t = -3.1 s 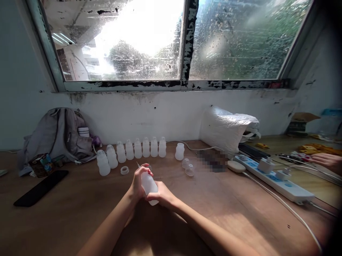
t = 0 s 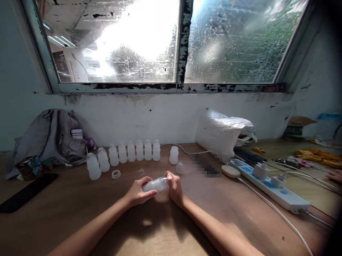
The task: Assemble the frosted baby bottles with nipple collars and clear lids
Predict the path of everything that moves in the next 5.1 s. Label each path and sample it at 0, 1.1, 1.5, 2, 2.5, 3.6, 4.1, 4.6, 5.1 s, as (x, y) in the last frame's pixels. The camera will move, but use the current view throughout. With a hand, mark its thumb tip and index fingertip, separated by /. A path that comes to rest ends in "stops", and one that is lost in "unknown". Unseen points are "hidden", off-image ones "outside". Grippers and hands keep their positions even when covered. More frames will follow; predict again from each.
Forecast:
frosted baby bottle with nipple collar: (156, 186) (150, 187) (149, 186) (165, 149) (164, 152) stops
clear bottle lid: (166, 182) (158, 179) (157, 169) (167, 139) (165, 143) stops
white collar ring: (116, 174) (116, 174) (116, 174) (116, 174) (116, 174) hidden (137, 170) (141, 176) (142, 176)
left hand: (156, 193)/(156, 185) (154, 185)/(153, 181) (146, 177)/(149, 172) (142, 172)/(144, 171) (144, 176)/(146, 176) unknown
right hand: (168, 173)/(167, 182) (160, 169)/(158, 178) (154, 164)/(157, 165) (164, 139)/(166, 138) (161, 142)/(164, 142) (144, 169)/(142, 168) (139, 181)/(140, 170) (146, 183)/(139, 173) (147, 182)/(141, 174)

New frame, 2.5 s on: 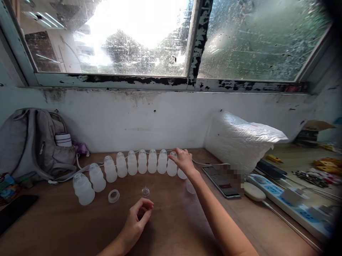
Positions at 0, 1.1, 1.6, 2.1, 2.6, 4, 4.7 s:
white collar ring: (114, 196) hidden (140, 193) (144, 199) (145, 199) (154, 200) (154, 202)
clear silicone nipple: (145, 191) (145, 191) (146, 199) (146, 202) (146, 200) (155, 202) (155, 204)
right hand: (170, 154)/(172, 153) (148, 191)/(147, 190) (143, 210)/(144, 192) (152, 213)/(143, 200) (154, 211)/(145, 199) (159, 206)/(158, 202) (157, 205)/(157, 202)

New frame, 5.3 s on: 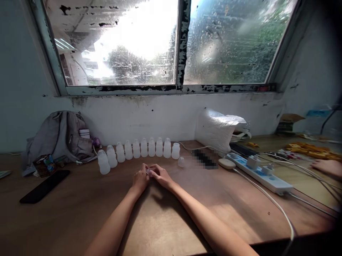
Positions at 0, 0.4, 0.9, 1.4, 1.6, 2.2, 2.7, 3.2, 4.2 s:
white collar ring: (149, 172) (151, 173) (152, 173) (156, 173) (156, 172) (155, 174) (156, 176) (155, 175) (149, 170)
clear silicone nipple: (149, 172) (151, 173) (153, 173) (157, 173) (156, 172) (155, 174) hidden hidden hidden
frosted baby bottle body: (176, 151) (176, 151) (176, 151) (176, 151) (176, 151) (176, 151) (176, 151) (171, 157) (158, 173)
left hand: (147, 174)/(148, 169) (147, 173)/(152, 170) (157, 174)/(155, 167) (157, 174)/(157, 169) (157, 173)/(158, 168) (157, 175)/(157, 171) (158, 176)/(157, 174) (157, 174)/(157, 172) (148, 164)/(149, 167)
right hand: (151, 171)/(149, 168) (153, 168)/(153, 171) (155, 164)/(157, 173) (156, 164)/(161, 171) (157, 163)/(162, 170) (172, 155)/(173, 162) (176, 153)/(181, 147) unknown

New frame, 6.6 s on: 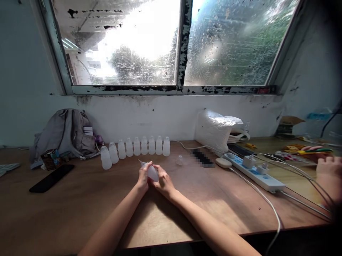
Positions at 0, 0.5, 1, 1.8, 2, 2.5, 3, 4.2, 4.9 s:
white collar ring: (147, 167) (149, 168) (149, 167) (150, 167) (150, 168) (154, 158) (149, 159) (160, 168) (162, 172)
clear silicone nipple: (142, 163) (144, 162) (145, 162) (145, 163) (144, 163) (154, 153) (149, 154) (164, 166) hidden
frosted baby bottle body: (153, 174) (157, 180) (154, 174) (158, 179) (157, 179) (154, 170) (150, 170) (153, 170) (154, 173)
clear bottle lid: (180, 160) (180, 160) (180, 160) (180, 160) (180, 160) (180, 160) (179, 160) (167, 164) (165, 172)
left hand: (152, 163)/(153, 166) (152, 167)/(152, 166) (154, 163)/(156, 164) (154, 166)/(154, 165) (154, 165)/(155, 164) (153, 163)/(156, 162) (147, 160)/(153, 163) (155, 175)/(154, 165) (157, 179)/(158, 167)
right hand: (152, 180)/(153, 168) (155, 175)/(152, 179) (152, 182)/(155, 173) (155, 180)/(152, 174) (154, 180)/(151, 174) (159, 168)/(156, 165) (176, 164)/(176, 159) (168, 169)/(166, 161) (163, 163)/(163, 170)

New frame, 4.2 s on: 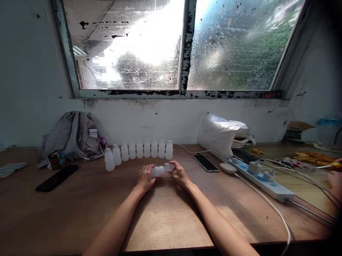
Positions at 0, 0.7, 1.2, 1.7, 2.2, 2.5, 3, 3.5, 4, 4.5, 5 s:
white collar ring: (162, 170) (163, 173) (162, 169) (163, 167) (161, 157) (159, 158) (180, 148) stops
frosted baby bottle body: (156, 172) (156, 174) (155, 174) (157, 172) (156, 165) (158, 166) (178, 155) stops
clear bottle lid: (169, 167) (167, 173) (165, 170) (166, 167) (162, 155) (159, 155) (180, 146) stops
left hand: (158, 177)/(157, 167) (159, 181)/(161, 169) (159, 184)/(161, 172) (161, 183)/(161, 172) (154, 172)/(156, 166) (157, 178)/(158, 169) (157, 180)/(158, 170) (157, 180)/(159, 173) (157, 180)/(158, 173) stops
right hand: (171, 171)/(169, 164) (166, 165)/(166, 172) (165, 168)/(163, 165) (167, 166)/(166, 165) (165, 164)/(164, 161) (159, 174)/(160, 165) (178, 159)/(179, 155) (178, 158)/(180, 154) (179, 159)/(181, 154) (191, 163)/(194, 158) (184, 167)/(181, 161)

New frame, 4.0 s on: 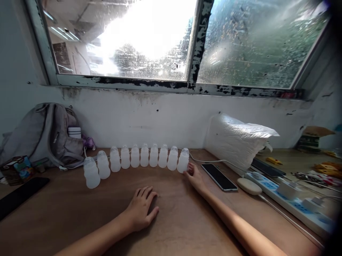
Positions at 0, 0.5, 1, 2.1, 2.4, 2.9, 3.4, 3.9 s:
frosted baby bottle with lid: (91, 173) (91, 173) (91, 173) (84, 170) (116, 172) (159, 206) (164, 210) (159, 215)
left hand: (158, 209)/(158, 197) (157, 213)/(157, 198) (157, 215)/(157, 200) (90, 178)/(78, 177) (113, 188)/(107, 176) (153, 221)/(154, 202) (160, 219)/(158, 212) (152, 207)/(156, 218)
right hand: (185, 171)/(187, 164) (201, 178)/(205, 171) (193, 186)/(188, 177) (181, 193)/(178, 190) (180, 187)/(175, 186) (177, 190)/(178, 204) (183, 190)/(186, 206) (176, 196)/(177, 209)

